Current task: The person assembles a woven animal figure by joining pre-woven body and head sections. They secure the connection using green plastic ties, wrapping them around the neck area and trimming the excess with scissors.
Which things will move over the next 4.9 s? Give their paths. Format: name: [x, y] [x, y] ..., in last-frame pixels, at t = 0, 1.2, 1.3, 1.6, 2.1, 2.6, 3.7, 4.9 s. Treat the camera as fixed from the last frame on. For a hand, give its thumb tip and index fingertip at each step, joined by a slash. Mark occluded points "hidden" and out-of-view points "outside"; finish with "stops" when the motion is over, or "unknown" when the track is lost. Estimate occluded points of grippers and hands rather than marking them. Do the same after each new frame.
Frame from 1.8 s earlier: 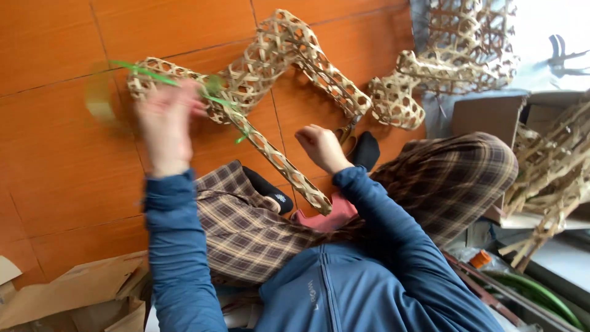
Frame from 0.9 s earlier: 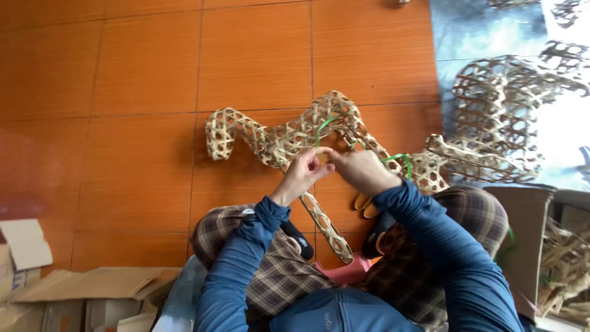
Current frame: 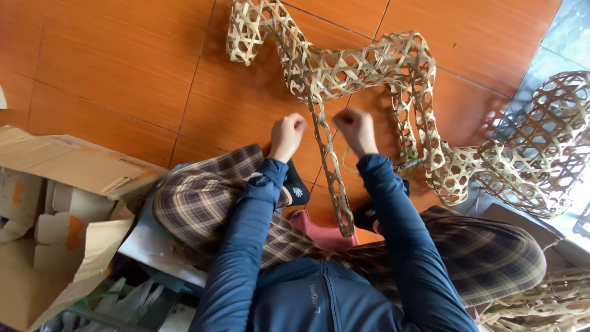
woven bamboo horse figure: [346, 70] [342, 72] [342, 72] [346, 79] [349, 84] [357, 77] [358, 87] [356, 99]
green plastic tie strip: [346, 152] [365, 130] [369, 129] [373, 124] [373, 132] hidden [327, 126] [327, 139]
left hand: [306, 124]/[307, 123] [305, 103]/[305, 97] [304, 103]/[305, 97] [305, 102]/[305, 97] [300, 84]/[301, 87] [322, 96]/[319, 91] [316, 97]/[317, 92] [317, 102]/[323, 109]
right hand: [332, 121]/[335, 119] [320, 102]/[316, 94] [317, 102]/[313, 94] [315, 104]/[310, 99] [323, 116]/[319, 109] [318, 86]/[322, 93] [324, 99]/[319, 91] [322, 104]/[317, 109]

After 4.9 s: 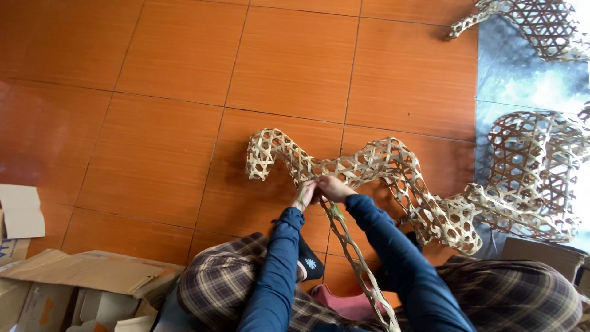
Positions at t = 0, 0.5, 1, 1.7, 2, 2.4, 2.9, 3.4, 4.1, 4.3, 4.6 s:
woven bamboo horse figure: [350, 169] [353, 165] [352, 162] [351, 161] [348, 156] [350, 152] [348, 158] stops
green plastic tie strip: [332, 208] [329, 176] [345, 182] [339, 184] [342, 178] [345, 173] [343, 172] [357, 193] [361, 153] [357, 147] [357, 144]
yellow-handled scissors: [390, 221] [390, 221] [390, 221] [390, 221] [390, 221] [390, 221] [390, 221] [390, 221] [390, 221] [392, 229] [375, 233]
left hand: [316, 177]/[323, 183] [322, 182]/[321, 182] [325, 182]/[327, 179] [321, 179]/[314, 164] [317, 174]/[315, 163] [320, 168]/[318, 162] [319, 171]/[316, 167] [324, 172]/[323, 161] [327, 168]/[324, 178] [322, 163]/[323, 169] [320, 159]/[321, 162]
right hand: [322, 178]/[318, 183] [323, 184]/[319, 183] [331, 176]/[317, 166] [324, 184]/[323, 180] [320, 174]/[322, 173] [323, 164]/[323, 164] [323, 161]/[325, 163] [322, 189]/[312, 163] [382, 228]/[390, 225] [378, 230]/[398, 228] [365, 227]/[370, 230]

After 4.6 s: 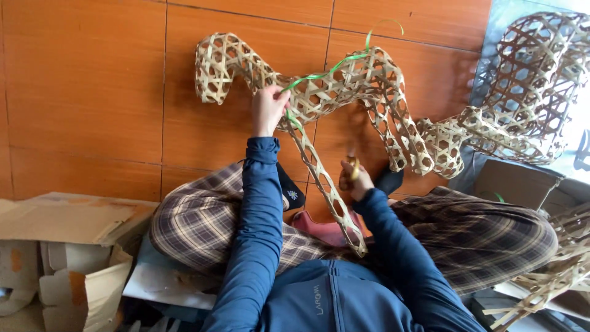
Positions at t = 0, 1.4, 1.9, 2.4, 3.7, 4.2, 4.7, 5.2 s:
woven bamboo horse figure: [323, 92] [313, 90] [311, 92] [307, 76] [353, 48] [353, 56] [341, 56] [348, 55]
green plastic tie strip: [332, 70] [341, 87] [434, 111] [401, 105] [342, 119] [340, 138] [348, 139] [326, 154]
yellow-handled scissors: [353, 166] [343, 184] stops
left hand: [288, 92]/[290, 96] [327, 108]/[336, 107] [277, 88]/[261, 83] [270, 65]/[251, 58] [313, 48]/[295, 37] [318, 54]/[322, 38] [307, 52]/[317, 44] [319, 64]/[325, 57]
right hand: [342, 163]/[348, 165] [348, 137]/[344, 146] [440, 108]/[428, 111] [408, 107]/[403, 107] [342, 59]/[334, 61] [333, 70]/[326, 71] [330, 88]/[327, 78] [305, 105]/[331, 53]

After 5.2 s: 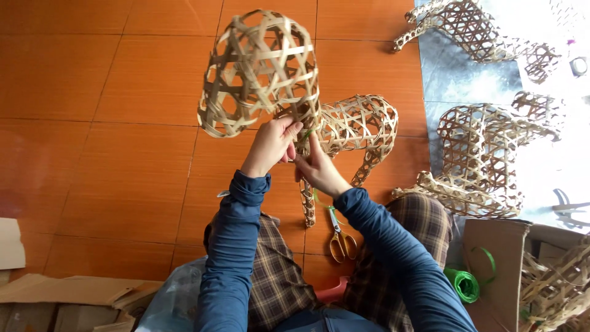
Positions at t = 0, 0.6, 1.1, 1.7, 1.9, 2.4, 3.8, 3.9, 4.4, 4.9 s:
green plastic tie strip: [315, 192] [312, 134] [310, 123] [325, 138] [326, 139] [325, 136] [346, 171] [349, 172] [357, 175] [351, 178]
left hand: [302, 125]/[307, 125] [301, 124]/[301, 139] [304, 125]/[305, 137] [301, 122]/[303, 133] [304, 123]/[305, 136] [308, 125]/[308, 137] [300, 122]/[301, 136] [299, 122]/[303, 134] [303, 123]/[308, 134] [306, 122]/[313, 128]
right hand: [297, 155]/[311, 125] [300, 160]/[306, 129] [308, 154]/[315, 126] [330, 142]/[323, 127] [334, 142]/[330, 137] [330, 142]/[334, 146] [319, 129]/[339, 74] [319, 129]/[339, 76] [319, 129]/[341, 77] [321, 127]/[349, 74]

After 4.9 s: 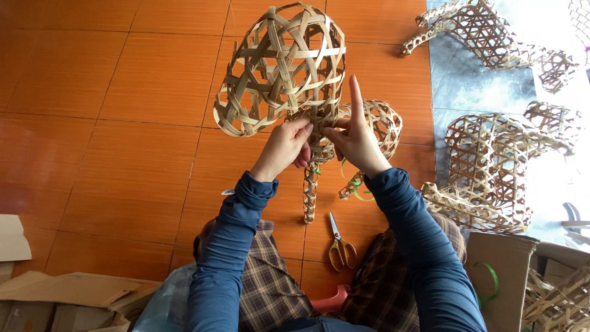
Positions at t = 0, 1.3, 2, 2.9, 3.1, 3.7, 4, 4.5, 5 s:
woven bamboo horse figure: [330, 120] [333, 124] [343, 112] [319, 116] stops
green plastic tie strip: [355, 183] [350, 200] hidden [313, 142] [302, 175] [320, 178] [313, 174] [295, 186] [297, 176]
left hand: [311, 126]/[319, 131] [299, 132]/[302, 128] [300, 138]/[303, 136] [309, 146]/[309, 139] [311, 150]/[310, 143] [304, 139]/[305, 141] [307, 143]/[308, 136] [310, 146]/[308, 149] [306, 124]/[306, 129]
right hand: [327, 131]/[356, 78] [320, 138]/[341, 93] [332, 127]/[350, 82] [323, 158]/[319, 155] [315, 151]/[315, 145] [316, 143]/[315, 134] [316, 144]/[316, 137] [331, 132]/[334, 137] [317, 125]/[314, 126]

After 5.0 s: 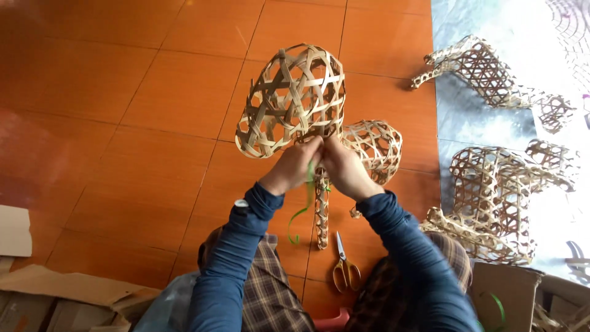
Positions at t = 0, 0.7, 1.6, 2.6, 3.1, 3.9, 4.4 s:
green plastic tie strip: [308, 196] [340, 179] [384, 180] [343, 214] [325, 156] [304, 199] [295, 199]
yellow-handled scissors: [344, 265] [344, 265] [344, 265] [344, 265] [344, 265] [345, 253] [347, 250]
left hand: [319, 147]/[318, 151] [319, 158]/[316, 153] [320, 166]/[319, 161] [318, 161]/[316, 153] [321, 166]/[316, 165] [314, 146]/[307, 146] [304, 145]/[301, 146]
right hand: [330, 148]/[327, 149] [319, 173]/[323, 171] [331, 166]/[328, 152] [325, 160]/[322, 158] [341, 144]/[346, 145] [342, 253]/[350, 240] [340, 244]/[342, 246]

